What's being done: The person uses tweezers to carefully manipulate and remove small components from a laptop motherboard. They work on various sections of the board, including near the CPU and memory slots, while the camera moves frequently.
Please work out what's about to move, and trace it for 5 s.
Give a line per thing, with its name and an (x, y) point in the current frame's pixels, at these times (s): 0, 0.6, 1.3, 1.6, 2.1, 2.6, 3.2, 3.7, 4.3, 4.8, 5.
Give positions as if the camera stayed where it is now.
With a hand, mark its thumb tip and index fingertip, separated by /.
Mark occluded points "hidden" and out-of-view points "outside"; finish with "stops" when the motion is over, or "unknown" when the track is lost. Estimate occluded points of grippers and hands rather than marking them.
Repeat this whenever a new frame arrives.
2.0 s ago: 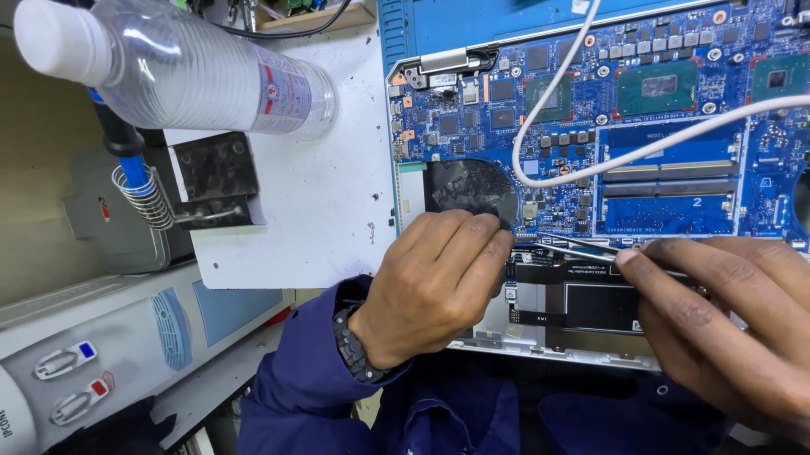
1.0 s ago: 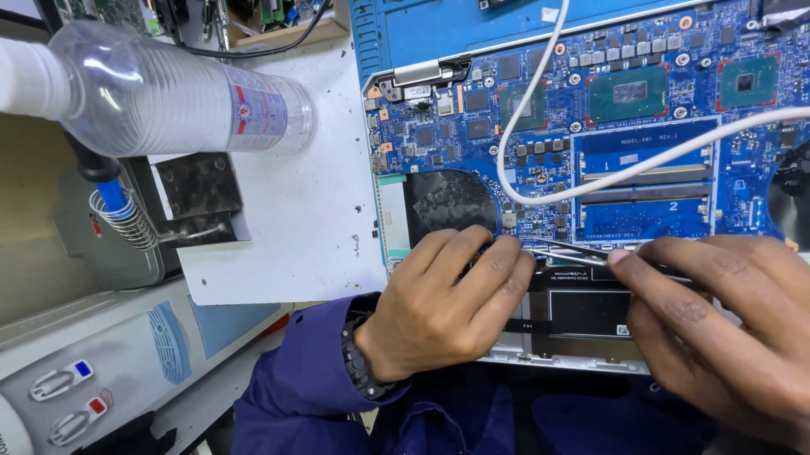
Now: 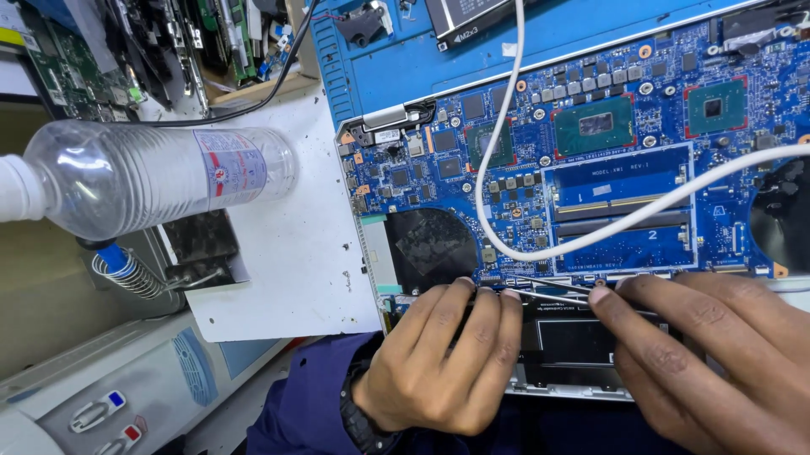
metal tweezers: (572, 296) (576, 296) (579, 294) (583, 294) (588, 295) (588, 298) (621, 385) (630, 379) (541, 328) stops
left hand: (526, 306)/(516, 298) (533, 303)/(520, 296) (529, 297)/(519, 291) (531, 302)/(519, 294) (530, 297)/(518, 296) (529, 297)/(516, 294) (515, 307)/(494, 312) (491, 303)/(481, 316) (486, 308)/(476, 316) (489, 306)/(481, 314) (493, 306)/(482, 314)
right hand: (624, 337)/(597, 295) (621, 347)/(603, 304) (626, 358)/(606, 307) (634, 353)/(610, 304) (639, 345)/(613, 301) (646, 363)/(616, 306) (672, 405)/(597, 427) (623, 408)/(585, 349) (583, 386)/(542, 344) (569, 372)/(537, 341) (573, 374)/(540, 343)

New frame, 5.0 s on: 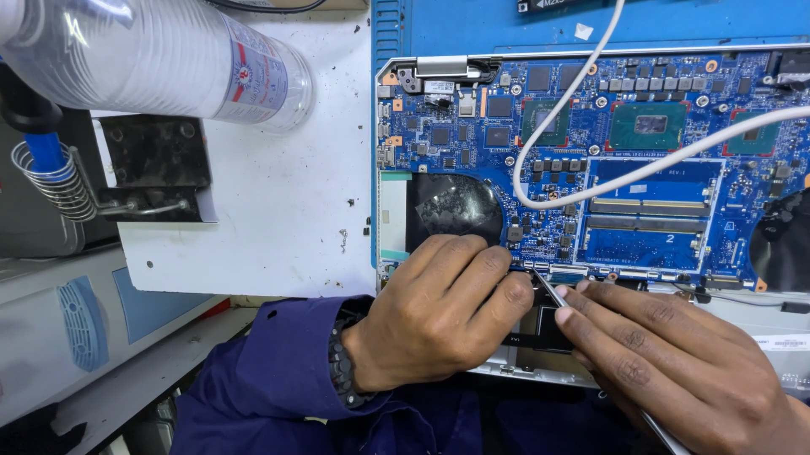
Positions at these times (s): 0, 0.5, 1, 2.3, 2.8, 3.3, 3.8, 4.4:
metal tweezers: (557, 300) (561, 300) (564, 299) (580, 304) (576, 306) (579, 310) (569, 304) (562, 302)
left hand: (530, 273)/(512, 281) (530, 264)/(525, 269) (531, 264)/(529, 268) (552, 272)/(545, 268) (551, 265)/(544, 268) (555, 261)/(547, 267) (552, 256)/(547, 269) (552, 274)/(548, 268)
right hand: (585, 351)/(561, 317) (583, 357)/(564, 319) (590, 359)/(566, 316) (602, 360)/(581, 326) (598, 368)/(578, 330) (615, 396)/(581, 333) (595, 392)/(570, 336) (581, 390)/(564, 345)

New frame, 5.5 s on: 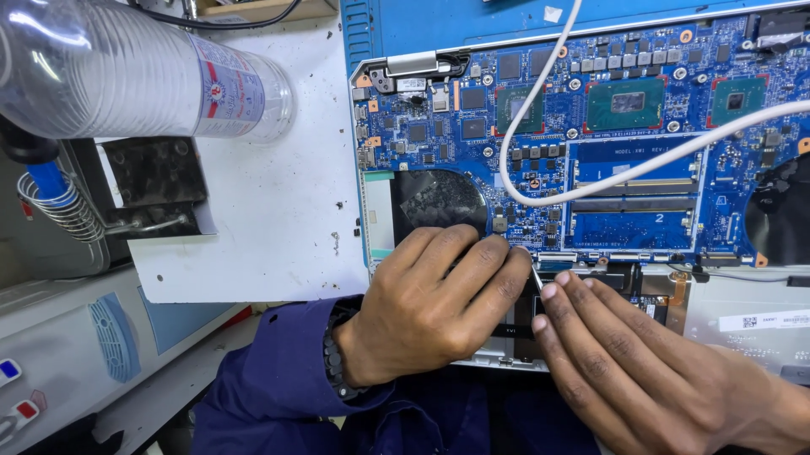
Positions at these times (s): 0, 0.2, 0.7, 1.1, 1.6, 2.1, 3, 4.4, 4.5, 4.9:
left hand: (521, 247)/(517, 256) (523, 260)/(524, 252) (524, 258)/(525, 255) (520, 256)/(520, 257) (518, 262)/(522, 251) (516, 257)/(519, 255) (519, 257)/(522, 251) (530, 255)/(522, 257) (530, 256)/(522, 256) (535, 264)/(523, 262)
right hand: (566, 395)/(538, 325) (562, 389)/(541, 332) (564, 387)/(543, 332) (564, 388)/(537, 325) (559, 397)/(536, 334) (562, 395)/(539, 333) (592, 397)/(547, 327) (560, 364)/(541, 324) (561, 366)/(542, 324) (570, 372)/(542, 324)

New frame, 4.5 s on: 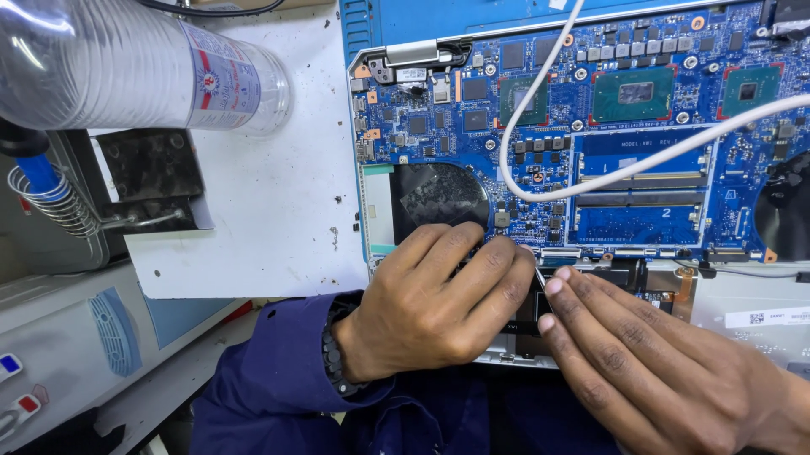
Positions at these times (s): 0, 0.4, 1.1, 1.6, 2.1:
metal tweezers: (542, 279) (543, 280) (541, 279) (538, 288) (541, 298)
left hand: (532, 256)/(524, 256) (537, 264)/(525, 262) (525, 253)/(519, 257) (519, 253)/(517, 260) (512, 258)/(518, 259)
right hand: (563, 369)/(544, 325) (573, 375)/(544, 325) (567, 368)/(544, 323) (566, 381)/(543, 334) (571, 387)/(545, 341)

